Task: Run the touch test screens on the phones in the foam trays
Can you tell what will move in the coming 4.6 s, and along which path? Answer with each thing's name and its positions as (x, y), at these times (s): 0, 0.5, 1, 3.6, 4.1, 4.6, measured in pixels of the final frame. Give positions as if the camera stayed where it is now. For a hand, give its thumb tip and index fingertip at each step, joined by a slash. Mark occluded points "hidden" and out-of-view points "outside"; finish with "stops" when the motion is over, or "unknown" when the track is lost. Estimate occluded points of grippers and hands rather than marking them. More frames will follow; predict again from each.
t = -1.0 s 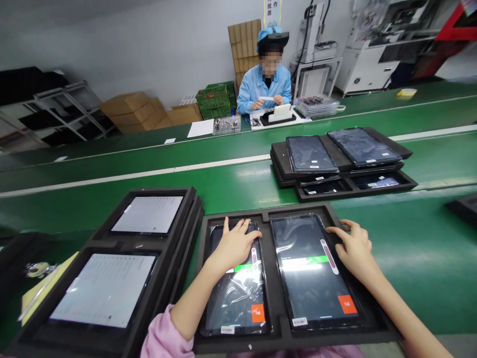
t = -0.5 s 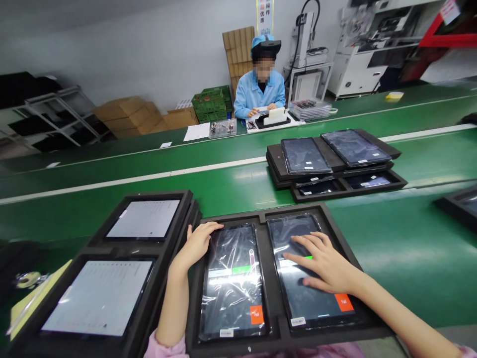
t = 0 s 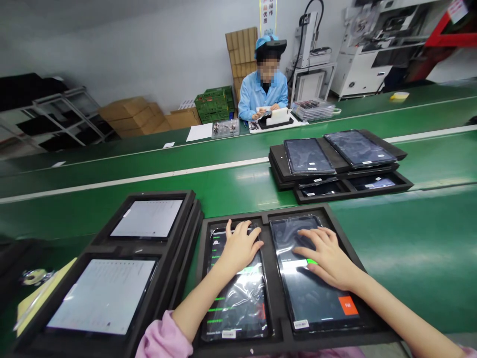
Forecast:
black foam tray holding two tablets: (281, 276) (281, 276) (281, 276) (395, 239) outside (442, 193)
left hand: (260, 239)/(260, 231) (263, 242)/(260, 236) (260, 243)/(260, 234) (325, 244)/(317, 231) unknown
right hand: (303, 263)/(293, 253) (340, 240)/(324, 228) (341, 240)/(323, 225) outside/(423, 290) outside (345, 219)/(337, 216)

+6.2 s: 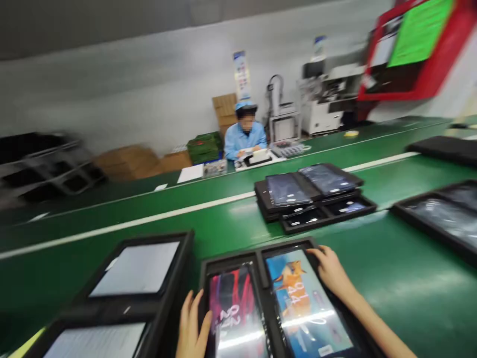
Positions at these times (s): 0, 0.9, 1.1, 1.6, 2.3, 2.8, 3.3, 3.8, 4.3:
left hand: (199, 315)/(200, 299) (226, 348)/(230, 322) outside/(261, 333) (208, 325)/(201, 302) (224, 288)/(230, 279) (206, 293)/(210, 281) (209, 346)/(198, 309) (209, 333)/(199, 308) (212, 340)/(224, 325)
right hand: (300, 264)/(298, 255) (313, 334)/(302, 319) (327, 306)/(323, 308) (340, 283)/(338, 268) (301, 265)/(293, 254) (314, 265)/(306, 260) (319, 316)/(303, 309) (324, 304)/(305, 297) (304, 307)/(291, 298)

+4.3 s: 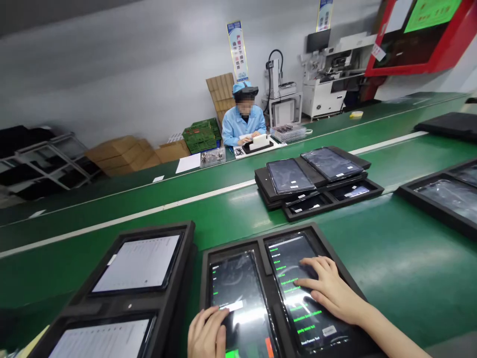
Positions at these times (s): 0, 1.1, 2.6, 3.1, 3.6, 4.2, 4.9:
left hand: (217, 327)/(228, 312) (233, 263)/(229, 253) (231, 250)/(237, 249) (240, 245)/(232, 251) (244, 245)/(232, 247) (238, 260)/(237, 248) (238, 237)/(241, 240)
right hand: (307, 293)/(294, 284) (310, 241)/(299, 230) (306, 225)/(301, 231) unknown

